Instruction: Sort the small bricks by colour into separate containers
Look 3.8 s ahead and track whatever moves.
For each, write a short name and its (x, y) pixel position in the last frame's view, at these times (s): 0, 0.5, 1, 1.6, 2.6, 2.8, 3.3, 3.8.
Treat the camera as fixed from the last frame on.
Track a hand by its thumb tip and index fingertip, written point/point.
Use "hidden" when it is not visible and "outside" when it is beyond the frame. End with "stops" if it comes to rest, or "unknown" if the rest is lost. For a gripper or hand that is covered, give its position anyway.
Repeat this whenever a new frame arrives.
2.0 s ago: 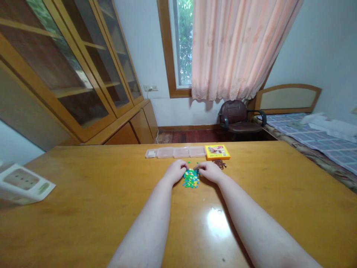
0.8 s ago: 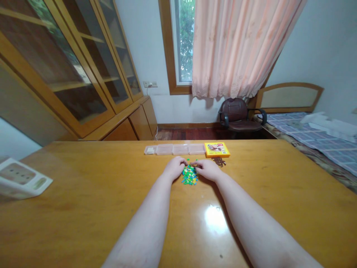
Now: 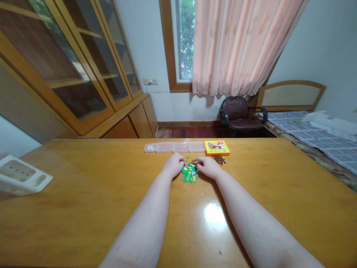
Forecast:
right hand: (198, 165)/(192, 161) (198, 165)/(193, 165) (197, 165)/(192, 164) (198, 165)/(193, 166) (195, 166)/(191, 167) (196, 167)/(190, 167) (198, 162)/(197, 168) (198, 161)/(197, 168)

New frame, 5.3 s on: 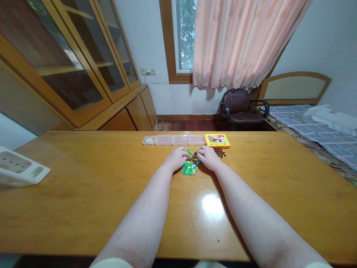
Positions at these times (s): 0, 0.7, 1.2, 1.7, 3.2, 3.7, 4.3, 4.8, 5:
left hand: (184, 157)/(191, 159) (185, 159)/(192, 161) (185, 156)/(190, 157) (187, 156)/(187, 163) (186, 154)/(187, 160) (188, 157)/(188, 164) (189, 158)/(189, 164) (190, 161)/(189, 167) (192, 163)/(188, 168)
right hand: (196, 154)/(197, 160) (199, 149)/(199, 157) (196, 153)/(194, 159) (193, 158)/(193, 162) (189, 164)/(191, 169) (191, 161)/(193, 166) (194, 156)/(195, 165) stops

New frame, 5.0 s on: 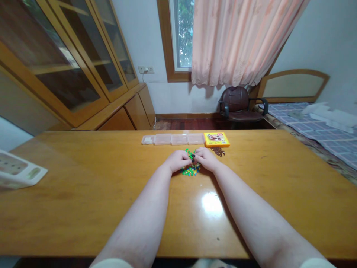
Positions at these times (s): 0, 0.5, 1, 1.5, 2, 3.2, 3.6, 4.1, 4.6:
left hand: (191, 161)/(188, 167) (183, 149)/(183, 156) (184, 149)/(181, 158) (189, 154)/(187, 160) (184, 149)/(181, 158) (185, 151)/(184, 157) (187, 154)/(185, 159) (185, 153)/(184, 159) (188, 157)/(187, 161)
right hand: (192, 155)/(195, 165) (196, 150)/(195, 158) (194, 151)/(193, 157) (194, 152)/(196, 158) (190, 159)/(188, 160) (195, 156)/(191, 154) (201, 149)/(197, 150) (202, 146)/(197, 149) (202, 145)/(199, 152)

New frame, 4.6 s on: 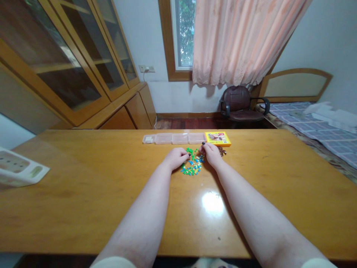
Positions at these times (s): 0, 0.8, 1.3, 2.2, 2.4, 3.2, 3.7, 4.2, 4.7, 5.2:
left hand: (189, 157)/(188, 161) (192, 159)/(190, 163) (192, 160)/(194, 162) (192, 160)/(190, 165) (192, 161)/(188, 167) (191, 157)/(191, 163) (194, 162)/(193, 167) (193, 162)/(196, 164) (192, 161)/(195, 164) (191, 159)/(190, 165)
right hand: (203, 145)/(200, 152) (199, 150)/(198, 157) (199, 153)/(197, 161) (196, 155)/(197, 164) (196, 155)/(196, 164) (197, 153)/(195, 160) (197, 153)/(199, 163) (196, 155)/(198, 165) stops

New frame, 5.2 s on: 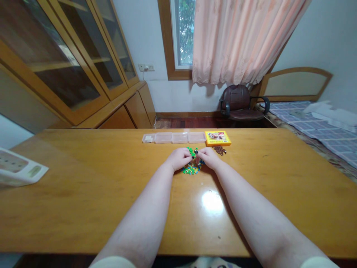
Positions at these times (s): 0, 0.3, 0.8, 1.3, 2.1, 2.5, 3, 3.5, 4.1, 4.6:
left hand: (191, 158)/(190, 164) (191, 158)/(191, 163) (190, 155)/(189, 161) (190, 154)/(190, 159) (191, 155)/(190, 160) (192, 157)/(190, 161) (192, 156)/(194, 156) (193, 156)/(193, 158) (193, 156)/(194, 159) (193, 161)/(197, 162)
right hand: (196, 154)/(196, 163) (195, 152)/(194, 161) (195, 156)/(193, 164) (195, 154)/(194, 161) (199, 148)/(195, 155) (199, 148)/(197, 156) (198, 150)/(202, 161) (195, 155)/(198, 164) stops

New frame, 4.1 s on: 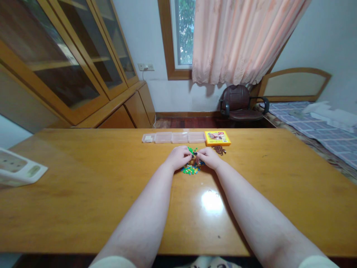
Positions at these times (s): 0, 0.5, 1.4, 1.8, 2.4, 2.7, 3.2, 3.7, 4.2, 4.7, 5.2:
left hand: (193, 156)/(193, 159) (193, 161)/(197, 162) (190, 161)/(193, 165) (190, 160)/(194, 164) (188, 157)/(193, 157) (188, 154)/(191, 155) (181, 150)/(182, 154) (172, 158)/(177, 156) (177, 161)/(183, 155) (176, 161)/(182, 159) (174, 159)/(177, 161)
right hand: (195, 154)/(198, 163) (195, 155)/(197, 164) (196, 153)/(196, 162) (197, 151)/(197, 161) (198, 149)/(197, 159) (197, 150)/(195, 158) (196, 152)/(195, 161) (194, 163)/(185, 163) (193, 164)/(184, 164) (193, 163)/(186, 164) (192, 161)/(184, 161)

